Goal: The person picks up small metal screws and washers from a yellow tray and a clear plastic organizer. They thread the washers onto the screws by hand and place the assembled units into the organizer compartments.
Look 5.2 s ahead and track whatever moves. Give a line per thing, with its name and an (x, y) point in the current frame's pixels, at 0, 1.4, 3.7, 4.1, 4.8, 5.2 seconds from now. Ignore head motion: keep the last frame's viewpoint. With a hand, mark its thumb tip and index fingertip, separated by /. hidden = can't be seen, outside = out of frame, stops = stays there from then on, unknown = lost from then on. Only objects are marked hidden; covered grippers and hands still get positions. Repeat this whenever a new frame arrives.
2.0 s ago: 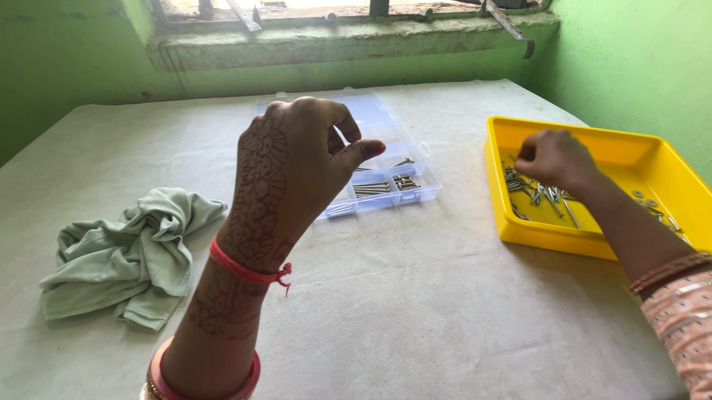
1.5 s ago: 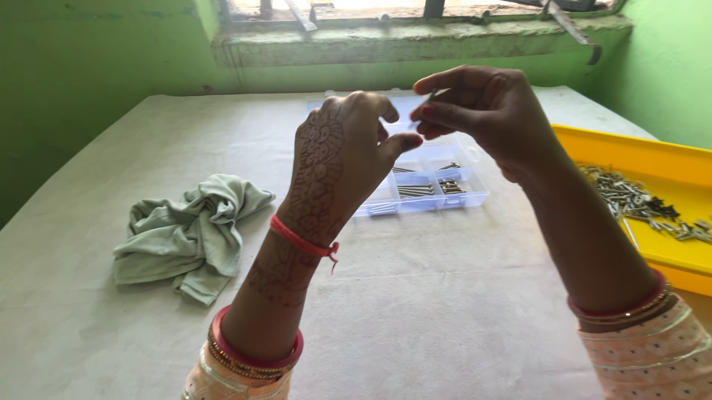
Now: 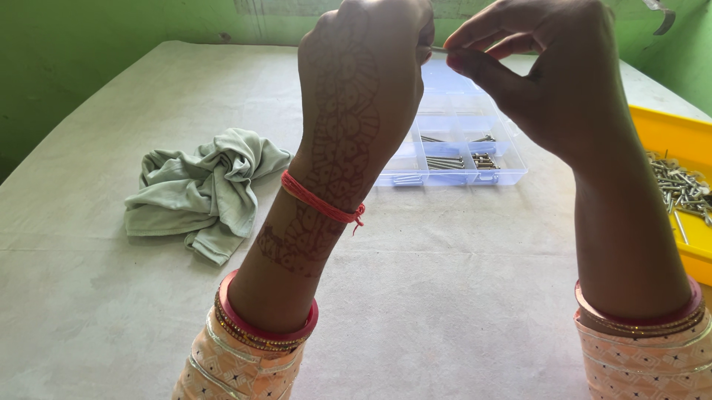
long silver screw: (438, 49) (450, 37) (480, 43) (465, 49) (409, 142) (397, 161)
left hand: (411, 35)/(416, 34) (425, 39)/(421, 35) (442, 27)/(430, 26) (437, 35)/(427, 36) (431, 49)/(416, 55) (425, 68)/(423, 51)
right hand: (457, 53)/(458, 44) (474, 63)/(480, 43) (477, 49)/(476, 36) (466, 57)/(472, 49) (409, 128)/(407, 127) (415, 158)/(412, 163)

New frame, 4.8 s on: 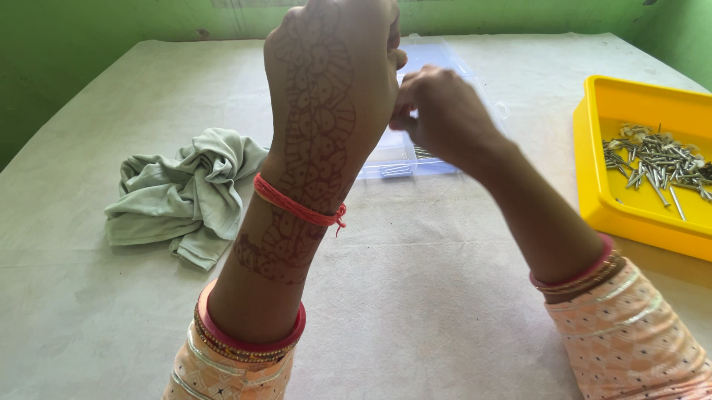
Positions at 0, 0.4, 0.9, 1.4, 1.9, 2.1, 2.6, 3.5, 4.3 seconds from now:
long silver screw: (387, 134) (380, 154) (384, 159) (388, 158) (393, 158) (393, 158) (393, 158) (393, 158) hidden
long silver screw: hidden hidden hidden hidden hidden hidden hidden (604, 156) (420, 50)
left hand: (403, 36)/(386, 42) (400, 56)/(397, 38) (403, 78)/(392, 35) (411, 44)/(387, 30) (414, 59)/(385, 45) (414, 57)/(382, 52) (426, 67)/(394, 63) (427, 68)/(391, 69) (420, 59)/(418, 55)
right hand: (390, 119)/(388, 118) (401, 150)/(398, 155) (398, 148)/(389, 154) (393, 148)/(388, 151) (433, 90)/(428, 86) (542, 90)/(533, 85) (624, 170)/(606, 159) (618, 163)/(618, 156) (426, 74)/(418, 73)

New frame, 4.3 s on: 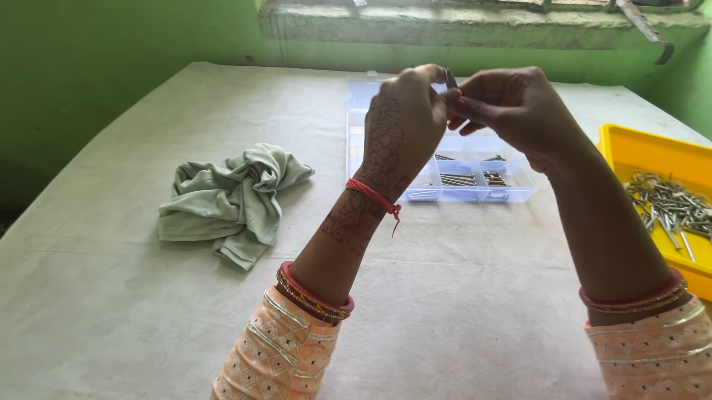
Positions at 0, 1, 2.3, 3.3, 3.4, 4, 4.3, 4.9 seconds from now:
long silver screw: (452, 82) (448, 68) (440, 78) (447, 76) (451, 73) (445, 75) (446, 76) (446, 69)
left hand: (451, 89)/(448, 86) (410, 44)/(427, 36) (421, 72)/(419, 65) (428, 62)/(423, 74) (429, 60)/(425, 70) (435, 59)/(421, 72) (434, 63)/(423, 71) (438, 53)/(423, 61)
right hand: (456, 103)/(448, 101) (469, 66)/(464, 55) (453, 81)/(454, 79) (460, 74)/(463, 70) (461, 71)/(460, 70) (453, 71)/(458, 72) (457, 70)/(459, 76) (460, 67)/(460, 72)

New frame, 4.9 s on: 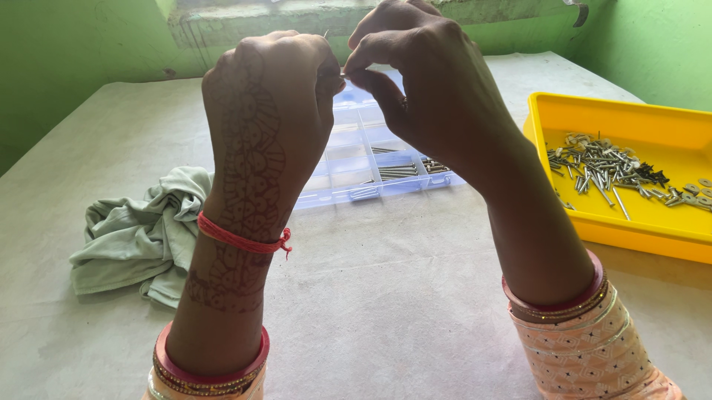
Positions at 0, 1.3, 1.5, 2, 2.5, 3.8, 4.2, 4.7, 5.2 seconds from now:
long silver screw: (343, 76) (341, 78) (342, 81) (341, 80) (339, 78) (346, 80) (345, 82) (344, 82) (352, 163)
thin silver screw: (326, 34) (328, 39) (329, 42) (330, 40) (330, 41) hidden (331, 48) hidden hidden
left hand: (331, 60)/(318, 69) (327, 60)/(318, 75) (334, 64)/(320, 80) (327, 61)/(318, 81) (329, 64)/(320, 79) (339, 70)/(324, 73) (351, 74)/(325, 74) (339, 75)/(314, 73) (295, 64)/(309, 70)
right hand: (356, 72)/(357, 77) (357, 76)/(357, 75) (354, 79)/(355, 75) (356, 79)/(357, 75) (356, 79)/(354, 82) (355, 79)/(358, 77) (350, 79)/(357, 78) (359, 78)/(360, 76) (364, 149)/(365, 163)

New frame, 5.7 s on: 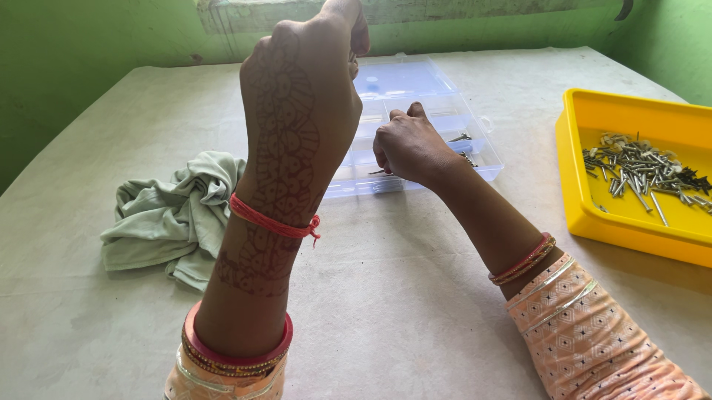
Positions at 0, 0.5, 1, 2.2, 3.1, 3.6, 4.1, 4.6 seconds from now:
long silver screw: hidden hidden (369, 51) (412, 39) (407, 59) (401, 59) stops
thin silver screw: hidden hidden (373, 33) (358, 36) hidden hidden hidden hidden
left hand: (334, 47)/(346, 33) (350, 42)/(353, 40) (356, 34)/(353, 28) (369, 41)/(369, 26) (402, 49)/(384, 51) (386, 46)/(378, 59) (380, 43)/(374, 59) (387, 45)/(373, 61)
right hand: (385, 161)/(389, 169) (382, 165)/(383, 174) (390, 69)/(383, 62) (437, 38)/(429, 32) (424, 59)/(419, 53) (414, 57)/(412, 51) stops

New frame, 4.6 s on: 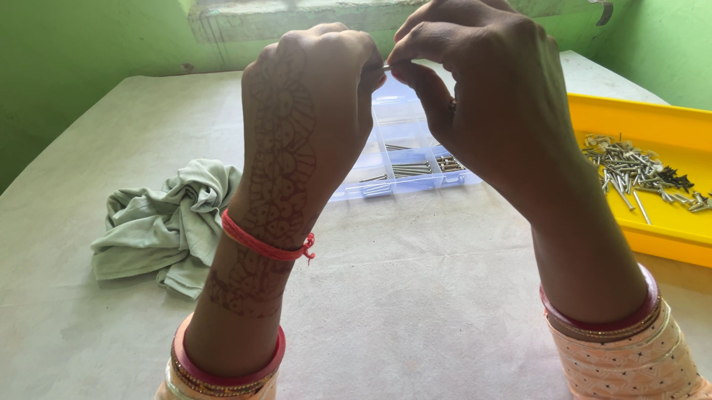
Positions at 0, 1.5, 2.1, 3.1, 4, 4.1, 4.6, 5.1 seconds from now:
long silver screw: (387, 67) (387, 66) (390, 69) (386, 77) (369, 167) (369, 168) (366, 172) (369, 175)
left hand: (376, 56)/(362, 71) (382, 61)/(363, 71) (373, 57)/(365, 73) (371, 52)/(362, 69) (354, 50)/(356, 32) (358, 50)/(363, 23) (365, 58)/(358, 42) (359, 61)/(375, 26)
right hand: (406, 65)/(402, 62) (412, 61)/(408, 63) (412, 63)/(405, 63) (397, 75)/(398, 71) (381, 157)/(385, 168) (381, 160)/(384, 170) (386, 159)/(374, 173) (395, 160)/(374, 176)

